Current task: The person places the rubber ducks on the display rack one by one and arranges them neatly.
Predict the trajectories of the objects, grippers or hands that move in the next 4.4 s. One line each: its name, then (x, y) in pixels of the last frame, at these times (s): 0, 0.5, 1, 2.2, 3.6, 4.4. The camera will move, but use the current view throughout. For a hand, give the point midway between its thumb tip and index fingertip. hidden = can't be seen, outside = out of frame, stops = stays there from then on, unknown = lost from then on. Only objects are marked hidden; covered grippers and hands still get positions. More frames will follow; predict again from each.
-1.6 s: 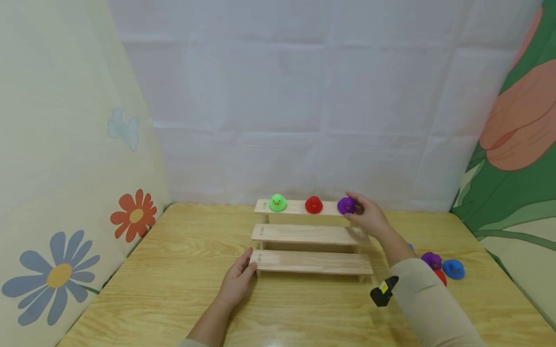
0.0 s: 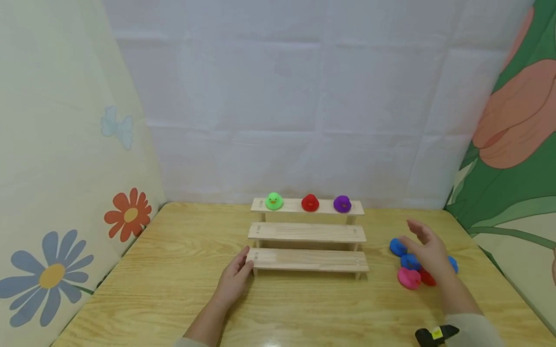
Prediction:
blue rubber duck: (453, 264) (453, 264) (453, 264) (448, 264) (446, 257) (425, 239)
right hand: (383, 226) (400, 234) (415, 241) (426, 255) (424, 250) (402, 232)

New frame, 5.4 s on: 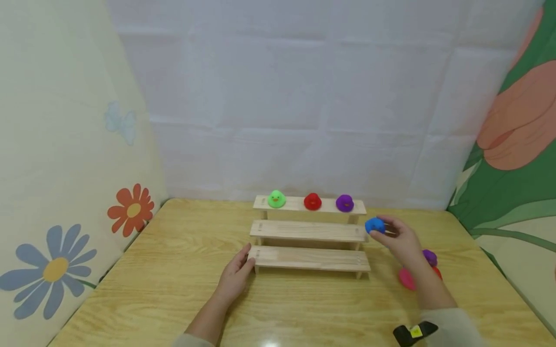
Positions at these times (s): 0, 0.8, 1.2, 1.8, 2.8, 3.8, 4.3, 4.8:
blue rubber duck: (375, 227) (341, 224) (324, 226) (302, 226) (281, 225) (276, 225) stops
right hand: (354, 222) (321, 221) (304, 222) (282, 222) (259, 221) (254, 221) (257, 221) (269, 224)

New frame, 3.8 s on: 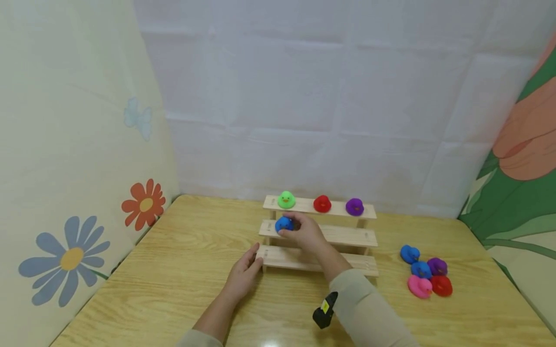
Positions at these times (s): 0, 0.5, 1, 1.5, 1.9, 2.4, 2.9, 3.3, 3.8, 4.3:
right hand: (263, 221) (266, 221) (278, 224) (296, 228) (310, 231) (331, 236) (358, 245) (381, 253) (401, 262) (418, 267)

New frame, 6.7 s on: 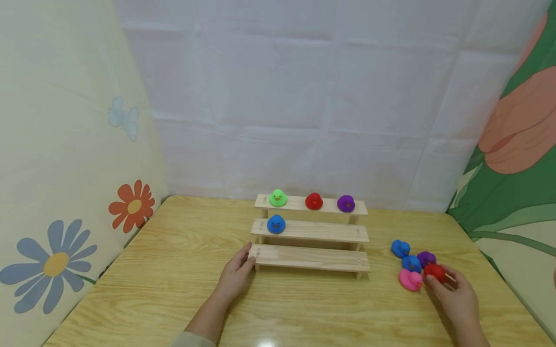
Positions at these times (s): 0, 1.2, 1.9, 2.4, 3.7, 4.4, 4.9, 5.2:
red rubber duck: (434, 273) (402, 250) (370, 236) (350, 230) (317, 227) (312, 226) stops
right hand: (414, 266) (382, 245) (351, 231) (331, 225) (297, 222) stops

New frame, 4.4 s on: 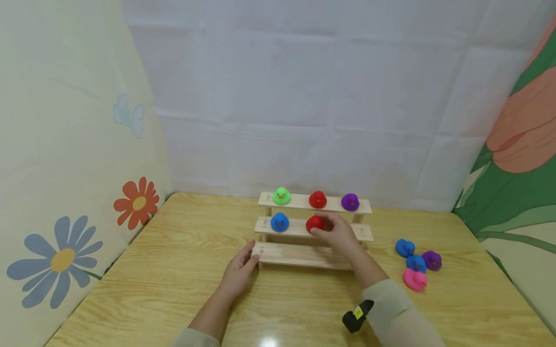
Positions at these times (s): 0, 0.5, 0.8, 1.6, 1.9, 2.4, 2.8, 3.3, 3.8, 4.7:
right hand: (295, 220) (295, 221) (297, 220) (321, 228) (333, 230) (361, 240) (376, 250) (391, 259) (393, 268) (388, 274)

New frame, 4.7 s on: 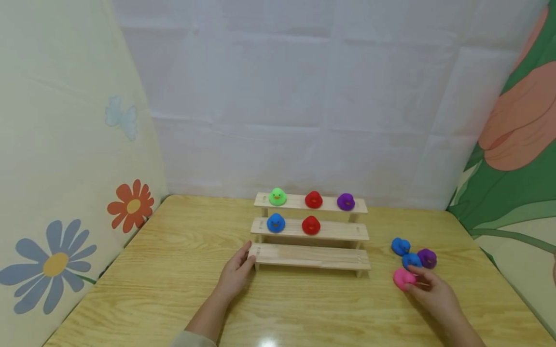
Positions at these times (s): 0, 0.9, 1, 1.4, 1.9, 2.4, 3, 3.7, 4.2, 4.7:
pink rubber duck: (404, 279) (404, 278) (403, 278) (402, 272) (394, 263) (387, 251) (369, 236) (352, 229) (348, 227) (346, 227)
right hand: (384, 273) (382, 273) (382, 272) (379, 269) (371, 259) (364, 245) (349, 232) (332, 224) (327, 223) (326, 222)

